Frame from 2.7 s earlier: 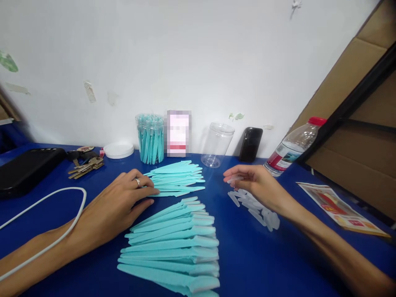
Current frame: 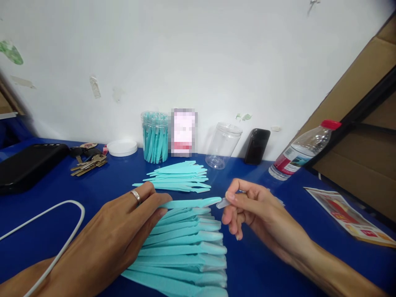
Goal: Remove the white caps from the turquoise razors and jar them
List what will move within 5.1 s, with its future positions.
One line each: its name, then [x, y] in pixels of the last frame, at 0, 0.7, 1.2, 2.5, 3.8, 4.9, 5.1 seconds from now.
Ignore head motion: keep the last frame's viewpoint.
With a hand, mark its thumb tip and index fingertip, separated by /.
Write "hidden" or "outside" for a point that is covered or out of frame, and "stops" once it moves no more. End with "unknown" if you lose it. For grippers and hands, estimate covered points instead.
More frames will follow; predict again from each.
turquoise razor: [187, 204] [191, 208] [190, 224] [184, 212] [177, 211] hidden hidden
translucent white cap: [223, 203] [223, 202] [217, 223] [208, 206] [203, 209] hidden hidden
left hand: [164, 210]/[172, 202] [164, 214]/[175, 207] [153, 231]/[178, 224] [162, 209]/[169, 218] [145, 197]/[169, 190] [155, 193]/[165, 180] [158, 196]/[166, 184]
right hand: [222, 193]/[231, 205] [222, 192]/[232, 205] [220, 211]/[227, 225] [211, 210]/[216, 207] [246, 199]/[240, 198] [242, 188]/[242, 191] [242, 195]/[239, 198]

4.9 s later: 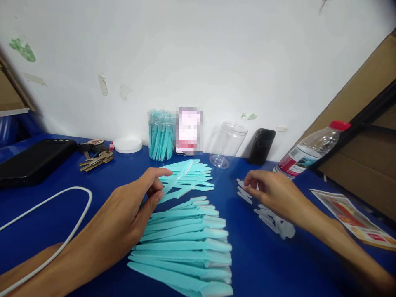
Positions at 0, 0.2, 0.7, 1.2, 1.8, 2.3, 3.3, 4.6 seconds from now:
turquoise razor: [174, 181] [176, 181] [191, 203] [200, 216] [203, 219] [193, 202] [190, 200] [195, 203]
turquoise razor: [174, 195] [176, 197] [188, 224] [189, 242] [189, 244] [188, 225] [185, 221] [186, 225]
translucent white cap: [245, 186] [241, 193] [228, 197] [233, 196] [229, 203] [213, 187] [210, 182] [214, 187]
translucent white cap: hidden hidden hidden hidden hidden hidden [221, 215] [209, 219]
left hand: [162, 189]/[171, 177] [165, 192]/[173, 181] [169, 219]/[188, 201] [154, 235]/[195, 213] [162, 237]/[202, 213] [169, 221]/[189, 198] [169, 218]/[187, 195] [163, 230]/[186, 201]
right hand: [247, 187]/[246, 190] [246, 194]/[243, 197] [229, 197]/[232, 196] [230, 198]/[232, 193] [224, 209]/[227, 203] [244, 173]/[244, 175] [220, 206]/[224, 217] [214, 218]/[216, 220]

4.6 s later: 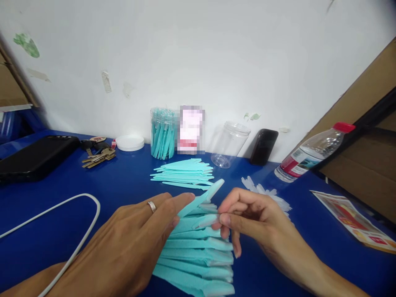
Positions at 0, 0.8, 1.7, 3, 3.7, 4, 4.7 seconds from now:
turquoise razor: [197, 202] [188, 189] [179, 182] [194, 213] [188, 212] stops
turquoise razor: [189, 224] [196, 205] [188, 201] hidden hidden hidden hidden
translucent white cap: [217, 186] [208, 173] [195, 170] [218, 212] [212, 210] [211, 211] [216, 212]
translucent white cap: [212, 219] [224, 200] [216, 202] hidden hidden hidden hidden
left hand: [165, 228]/[188, 199] [173, 201]/[183, 187] [168, 190]/[176, 181] [174, 210]/[185, 219] [171, 205]/[177, 214] [171, 206]/[178, 214] [168, 199]/[173, 204]
right hand: [217, 217]/[219, 220] [229, 196]/[232, 201] [216, 211]/[219, 203] [219, 207]/[224, 213] [212, 213]/[220, 214] [215, 214]/[219, 214] [256, 170]/[256, 172]

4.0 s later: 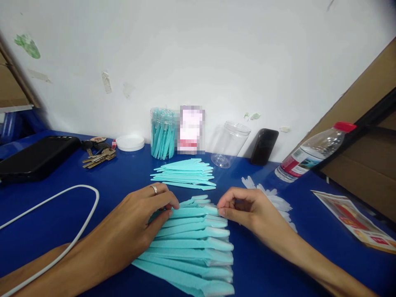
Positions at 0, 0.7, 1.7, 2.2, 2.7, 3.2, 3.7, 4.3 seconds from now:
left hand: [171, 205]/[178, 214] [168, 198]/[174, 204] [161, 186]/[181, 183] [158, 185]/[178, 188] [178, 178]/[183, 177] [185, 179]/[185, 180] [189, 177]/[188, 173] [168, 188]/[158, 209]
right hand: [216, 213]/[220, 214] [256, 170]/[257, 172] [238, 187]/[237, 190] [238, 187]/[238, 191] [236, 187]/[234, 190] stops

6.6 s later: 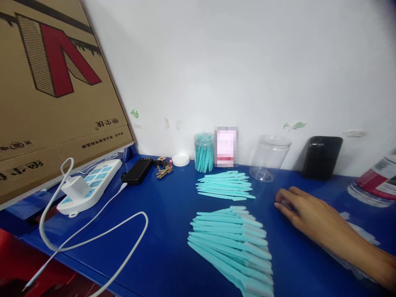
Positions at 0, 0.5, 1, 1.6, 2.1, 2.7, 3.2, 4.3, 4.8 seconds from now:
turquoise razor: hidden hidden hidden [220, 177] [214, 181] [223, 195] [232, 210] [239, 222] [237, 220]
turquoise razor: hidden hidden hidden [218, 170] [211, 173] [224, 179] [233, 192] hidden hidden
turquoise razor: hidden hidden hidden [211, 163] [205, 168] [213, 174] [222, 187] [242, 207] [242, 202]
translucent white cap: hidden hidden hidden hidden hidden [267, 205] [267, 210] [261, 222] [259, 218]
right hand: [276, 203]/[278, 207] [282, 200]/[275, 202] [286, 202]/[275, 198] [288, 202]/[279, 202] [284, 200]/[277, 202] [271, 202]/[270, 209] [268, 211]/[274, 216] [254, 222]/[260, 226] [253, 221]/[262, 228]

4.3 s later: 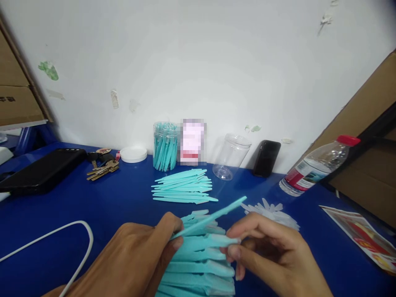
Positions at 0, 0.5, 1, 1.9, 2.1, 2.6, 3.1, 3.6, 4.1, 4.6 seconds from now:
turquoise razor: [203, 242] [200, 240] [191, 237] [189, 237] hidden hidden hidden hidden hidden hidden
turquoise razor: hidden hidden [189, 192] [181, 171] [184, 173] [191, 197] [198, 213] [198, 216] [197, 214] [205, 232]
turquoise razor: [207, 219] [208, 214] [189, 187] [166, 171] [169, 171] [183, 184] [189, 197] [191, 203] [190, 200] [202, 217]
translucent white cap: [230, 241] [227, 235] [218, 234] [216, 233] hidden hidden hidden hidden hidden hidden
translucent white cap: hidden hidden hidden hidden hidden [243, 203] [239, 206] [239, 212] [240, 214] [234, 228]
left hand: [178, 238]/[175, 252] [174, 232]/[170, 254] [163, 208]/[161, 226] [153, 190]/[148, 207] [154, 193]/[150, 208] [165, 200]/[157, 222] [173, 213]/[160, 238] [173, 222]/[164, 241] [174, 215]/[164, 238] [165, 240]/[178, 225]
right hand: [222, 243]/[227, 243] [221, 240]/[229, 246] [224, 231]/[231, 248] [230, 217]/[234, 239] [250, 196]/[250, 206] [248, 204]/[244, 206] [239, 205]/[241, 210] [234, 214]/[236, 209] [234, 215]/[237, 213] [225, 235]/[228, 229]

